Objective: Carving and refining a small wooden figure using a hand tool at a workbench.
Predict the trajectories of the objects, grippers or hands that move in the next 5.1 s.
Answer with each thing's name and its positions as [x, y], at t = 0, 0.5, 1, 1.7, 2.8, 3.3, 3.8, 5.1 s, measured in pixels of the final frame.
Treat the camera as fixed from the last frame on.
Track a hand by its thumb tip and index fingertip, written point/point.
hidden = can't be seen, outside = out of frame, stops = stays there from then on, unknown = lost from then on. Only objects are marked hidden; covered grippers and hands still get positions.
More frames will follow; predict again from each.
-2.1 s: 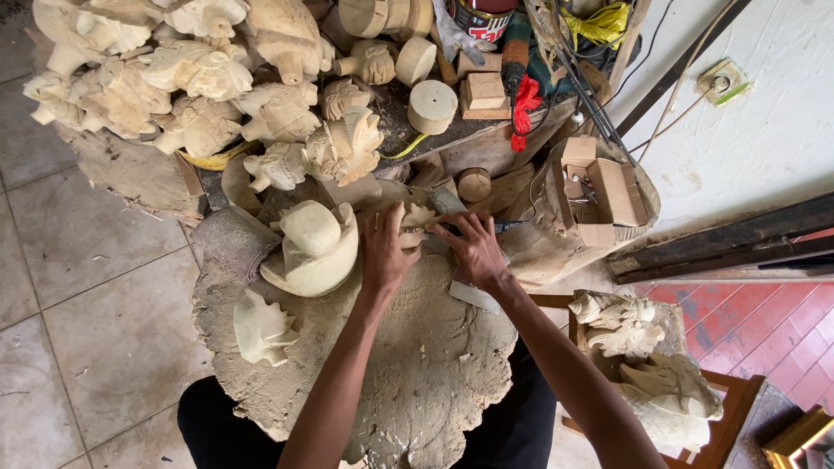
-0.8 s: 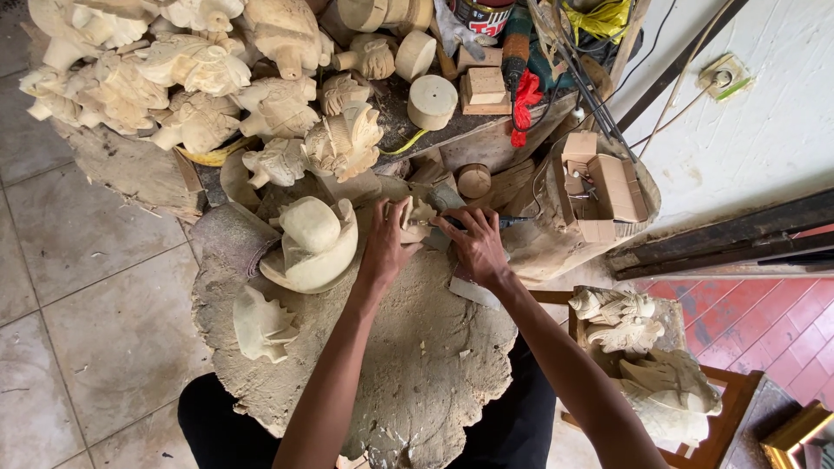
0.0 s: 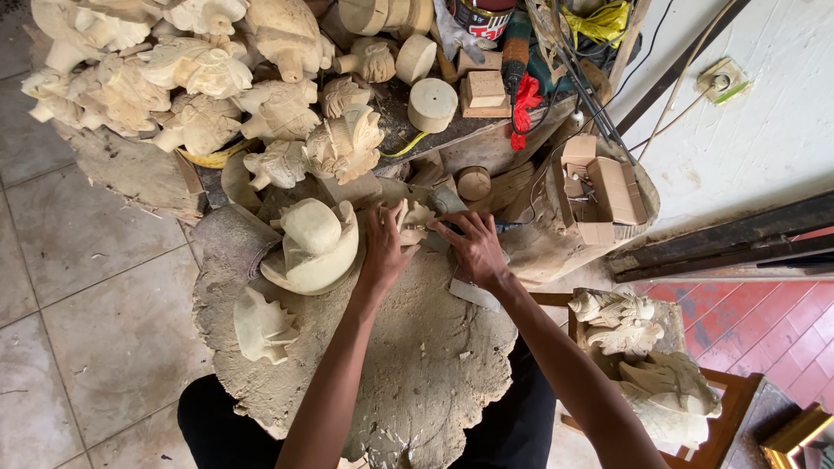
left hand: [420, 246]/[401, 203] [420, 250]/[404, 210] [419, 252]/[405, 213] [419, 249]/[400, 207] [422, 239]/[387, 206] [422, 237]/[385, 201] [417, 245]/[386, 202] [423, 249]/[390, 219]

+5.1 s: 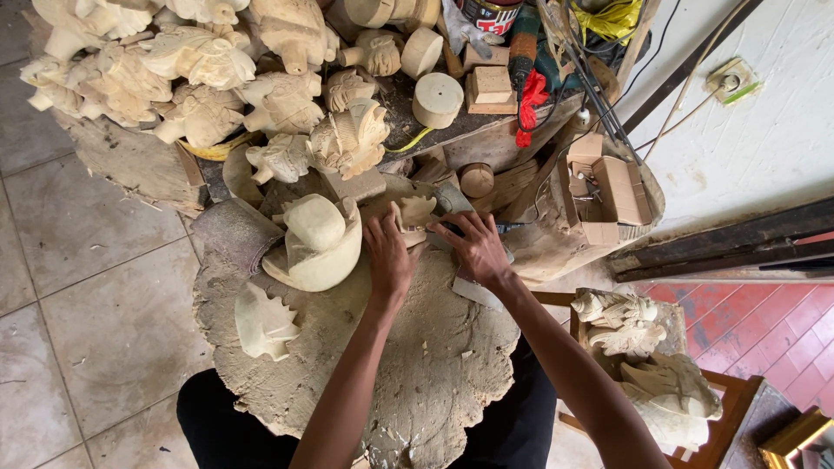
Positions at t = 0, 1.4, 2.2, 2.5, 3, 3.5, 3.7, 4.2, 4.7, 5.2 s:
left hand: [426, 246]/[392, 215] [429, 247]/[394, 214] [426, 246]/[393, 214] [428, 252]/[397, 217] [438, 242]/[403, 201] stops
right hand: [456, 233]/[434, 224] [462, 229]/[440, 219] [457, 234]/[431, 224] [463, 230]/[443, 220] [456, 230]/[442, 219] [454, 234]/[439, 224] [457, 236]/[441, 221] [456, 228]/[440, 216] [453, 230]/[440, 217] [463, 228]/[449, 211]

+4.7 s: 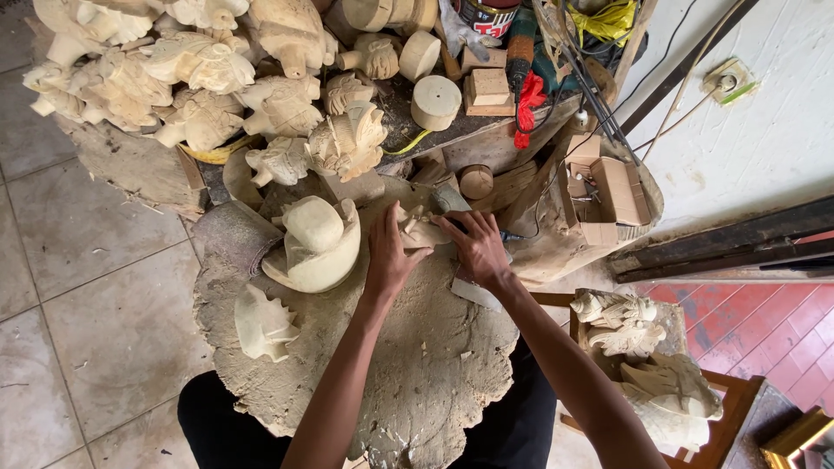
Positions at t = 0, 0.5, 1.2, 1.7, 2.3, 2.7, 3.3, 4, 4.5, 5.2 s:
corded rotary carving tool: [470, 228] [476, 226] [474, 228] [471, 227] [472, 234] [472, 233] [467, 244] [461, 256] stops
left hand: [434, 253]/[398, 203] [432, 248]/[402, 199] [419, 236]/[403, 199] [423, 239]/[401, 208] [421, 239]/[401, 209] [420, 239]/[402, 211] [416, 239]/[401, 210] [419, 235]/[399, 210] [419, 240]/[397, 211] [420, 239]/[400, 219]
right hand: [451, 231]/[438, 219] [461, 229]/[446, 212] [462, 233]/[443, 213] [456, 233]/[436, 218] [453, 234]/[435, 216] [447, 230]/[436, 216] [449, 231]/[437, 214] [432, 244]/[427, 221] stops

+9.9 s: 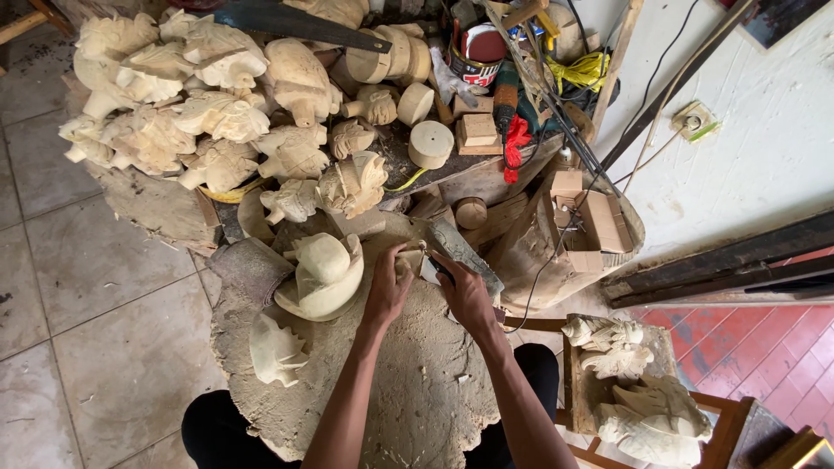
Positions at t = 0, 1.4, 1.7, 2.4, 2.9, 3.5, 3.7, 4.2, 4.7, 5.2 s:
left hand: [406, 270]/[405, 248] [406, 274]/[405, 257] [404, 269]/[409, 247] [421, 259]/[407, 247] [418, 255]/[404, 242] [412, 250]/[400, 238] [412, 249]/[400, 237] [421, 263]/[406, 251] [422, 276]/[402, 233] [428, 270]/[415, 237]

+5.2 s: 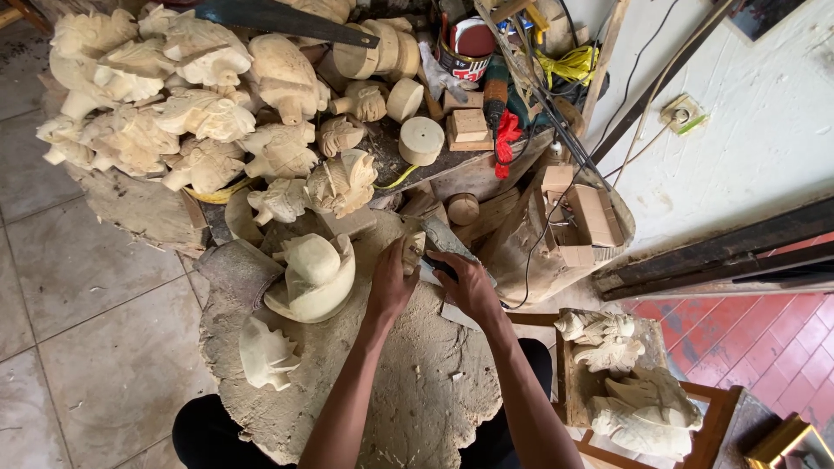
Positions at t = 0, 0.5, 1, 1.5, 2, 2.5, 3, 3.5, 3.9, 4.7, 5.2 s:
small carved wooden figure: [410, 251] [400, 246] stops
corded rotary carving tool: [460, 279] [456, 272] [454, 264] [453, 261] [452, 265] [450, 265] [450, 265] [448, 261] [449, 257] stops
left hand: [420, 269]/[406, 236] [412, 261]/[394, 235] [408, 260]/[393, 228] [409, 262]/[390, 234] stops
right hand: [435, 270]/[424, 253] [432, 265]/[420, 249] [429, 257]/[417, 245] [426, 253]/[414, 241] [425, 263]/[415, 251] [426, 262]/[415, 250] [426, 264]/[413, 251] [423, 260]/[411, 249] stops

